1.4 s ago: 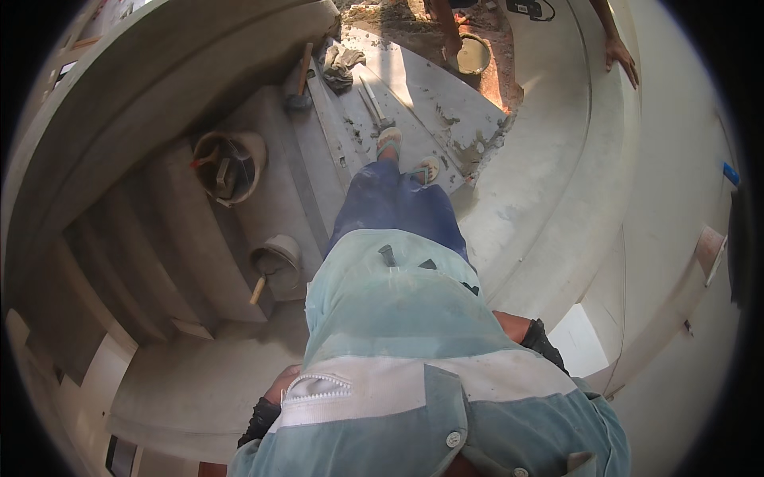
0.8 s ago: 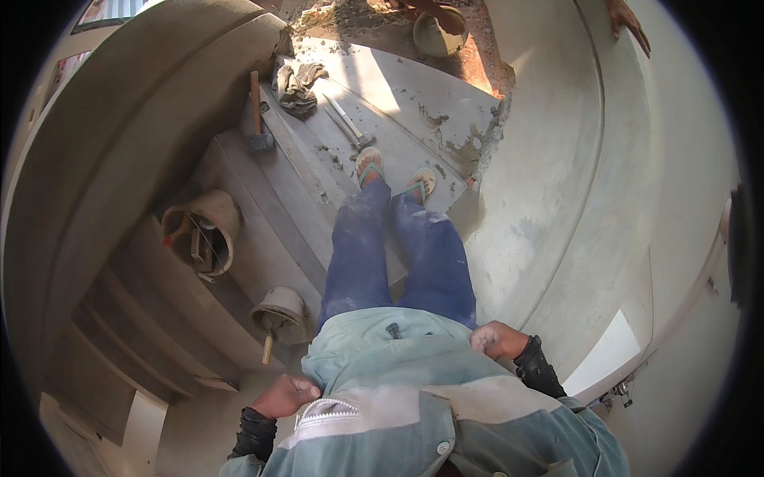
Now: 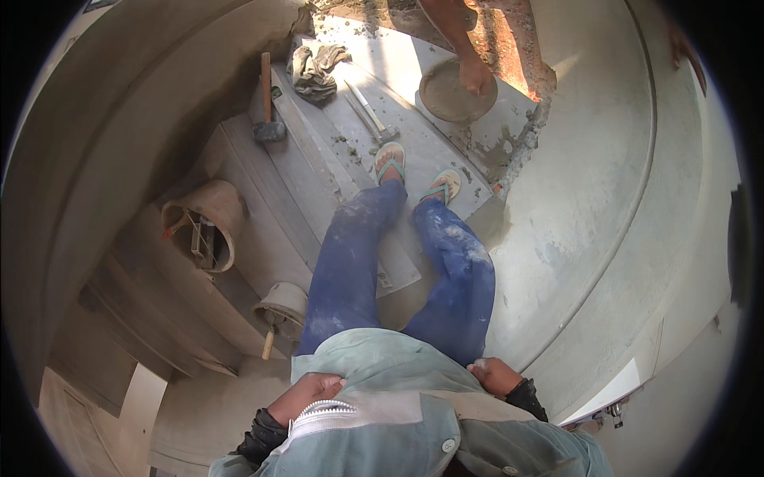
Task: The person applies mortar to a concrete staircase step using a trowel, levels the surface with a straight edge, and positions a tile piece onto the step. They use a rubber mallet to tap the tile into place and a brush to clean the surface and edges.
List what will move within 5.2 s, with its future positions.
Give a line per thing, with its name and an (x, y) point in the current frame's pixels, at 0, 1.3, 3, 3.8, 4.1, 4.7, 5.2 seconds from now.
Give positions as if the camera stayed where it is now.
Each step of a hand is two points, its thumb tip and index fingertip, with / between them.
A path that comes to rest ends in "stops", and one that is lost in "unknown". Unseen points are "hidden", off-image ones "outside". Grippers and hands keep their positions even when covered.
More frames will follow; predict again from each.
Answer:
long aluminium spirit level: (310, 138) (290, 122) (218, 267) (225, 360) (215, 351) (191, 317) (170, 328)
left hand: (342, 378)/(340, 389) (319, 181)/(297, 177) (274, 307)/(272, 272) unknown
right hand: (467, 369)/(473, 372) (471, 151)/(482, 150) (472, 119)/(482, 123) (316, 275)/(310, 258) (310, 280)/(313, 268) (311, 265)/(300, 247) (381, 167)/(380, 155)

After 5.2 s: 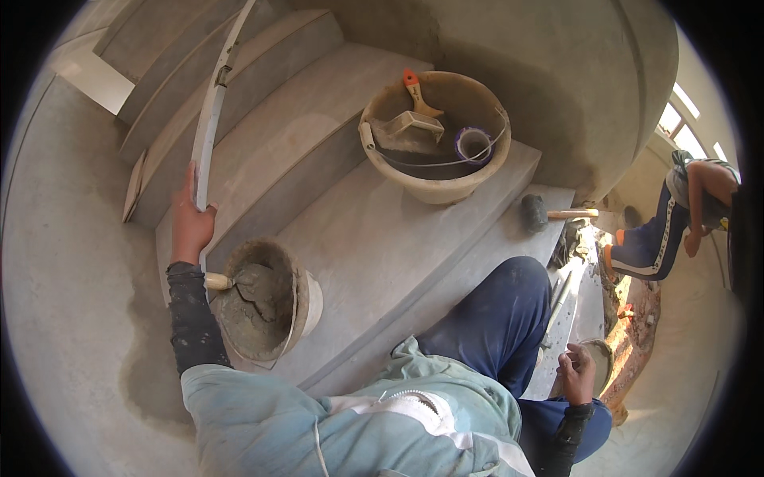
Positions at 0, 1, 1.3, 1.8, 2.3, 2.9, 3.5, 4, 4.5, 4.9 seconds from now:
long aluminium spirit level: (217, 86) (236, 153) (244, 151) (255, 180) (253, 177) (250, 183) stops
left hand: (209, 205)/(190, 163) (179, 254)/(177, 232) (188, 253)/(189, 238) (198, 249)/(196, 239) (187, 235)/(179, 225) (450, 354)/(464, 339) (552, 348)/(575, 326) unknown
right hand: (562, 356)/(565, 347) (553, 364)/(558, 358) (553, 368)/(558, 362) (556, 371)/(561, 366) (562, 371)/(568, 363) (625, 401)/(630, 399) (584, 448)/(588, 448) (531, 405)/(535, 404) (536, 398)/(540, 396) (537, 407)/(541, 405)

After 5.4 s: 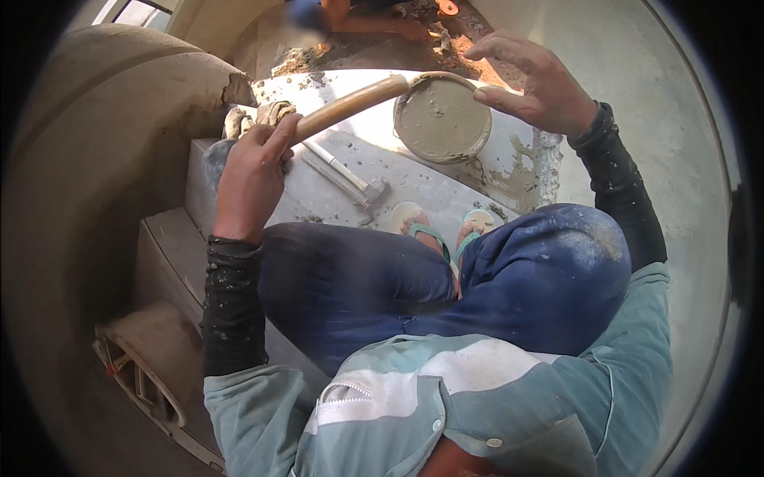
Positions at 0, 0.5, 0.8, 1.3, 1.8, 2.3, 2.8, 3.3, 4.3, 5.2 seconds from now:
black rubber mallet with wooden handle: (292, 129) (393, 161) (440, 150) (408, 119) (245, 178) (211, 267) (218, 234) stops
trowel with wooden handle: outside outside outside outside outside outside outside hidden hidden (431, 112)
left hand: (277, 153)/(297, 118) (407, 332)/(420, 304) (413, 394)/(412, 371) (410, 401)/(406, 379) (353, 343)/(316, 293) (253, 389)/(227, 370) (190, 476)/(179, 465) (272, 470)/(263, 468) outside (212, 408)/(183, 392)
right hand: (480, 93)/(474, 58) (478, 168)/(479, 145) (507, 153)/(513, 127) (479, 119)/(475, 92) (256, 213)/(268, 211) (244, 311)/(232, 309) (348, 155)/(329, 138) (377, 58)/(364, 31) (323, 183)/(315, 167) (455, 114)/(462, 106)

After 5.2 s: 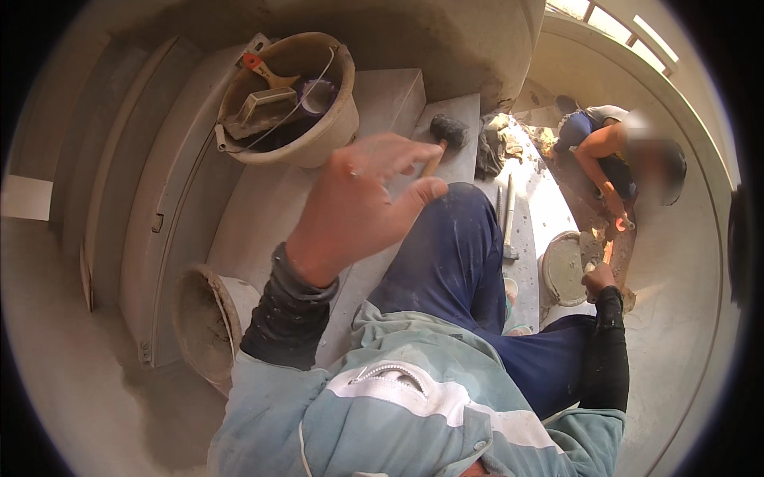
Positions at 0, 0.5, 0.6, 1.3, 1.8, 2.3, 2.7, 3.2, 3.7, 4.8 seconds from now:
trowel with wooden handle: (591, 256) (566, 265) (567, 266) (574, 274) stops
paintbrush with orange-tipped handle: (270, 76) (262, 68) (250, 69) (432, 23) (594, 302) (585, 315) (578, 316) (588, 310) (565, 354) (302, 40)
left hand: (440, 190)/(434, 154) (249, 58)/(239, 47) (243, 61)/(239, 50) outside (563, 323)/(579, 319) (464, 189)/(468, 175) (474, 197)/(463, 182) (478, 197)/(468, 174) (476, 199)/(466, 176) (498, 201)/(496, 189)
right hand: (585, 273)/(590, 275) (559, 262)/(564, 257) (555, 239)/(564, 234) (512, 190)/(493, 181) (594, 303)/(583, 301) (582, 323)/(573, 329) (575, 318)/(567, 324) (586, 312)/(580, 315) (563, 349)/(557, 347) (274, 24)/(287, 20)

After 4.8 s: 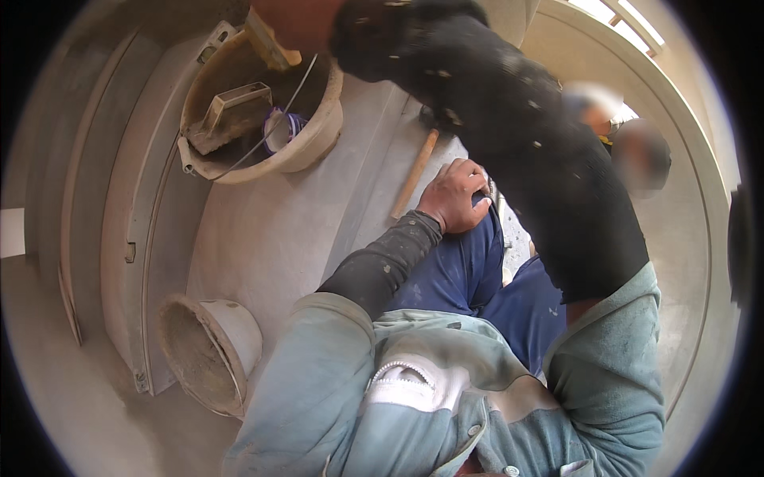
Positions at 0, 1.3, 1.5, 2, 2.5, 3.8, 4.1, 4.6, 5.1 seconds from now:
paintbrush with orange-tipped handle: (270, 43) (619, 285) (585, 333) (522, 342) (538, 322) (547, 339) (554, 314) (529, 332) (521, 336)
left hand: (483, 204)/(480, 192) (452, 202)/(459, 194) (456, 198)/(461, 190) (450, 190)/(454, 184) stops
right hand: (238, 27)/(253, 20) (621, 321)/(619, 318) (567, 350)/(560, 352) (506, 338)/(503, 340) (524, 329)/(518, 329) (552, 340)/(551, 343) (553, 333)/(552, 336) (536, 342)/(536, 342) (531, 346)/(530, 346)

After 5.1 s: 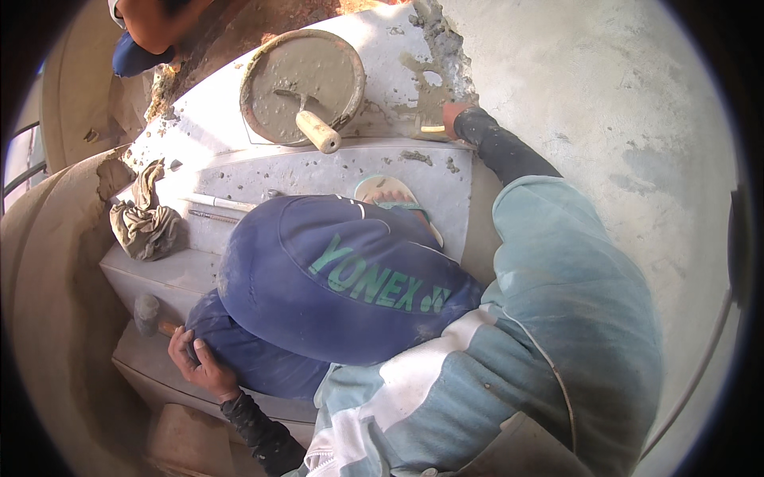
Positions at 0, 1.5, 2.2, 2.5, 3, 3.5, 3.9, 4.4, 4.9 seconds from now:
paintbrush with orange-tipped handle: (432, 129) (443, 130) (426, 126) (422, 130) (386, 129) (379, 121) (393, 49) (407, 67) (380, 70)
right hand: (453, 122)/(453, 119) (444, 113)/(446, 112) (422, 113)/(419, 110) (421, 114)/(422, 113) (410, 120)/(410, 118) (401, 121)/(397, 114) (427, 66)/(427, 61) (421, 86)/(421, 88) (395, 86)/(400, 89)

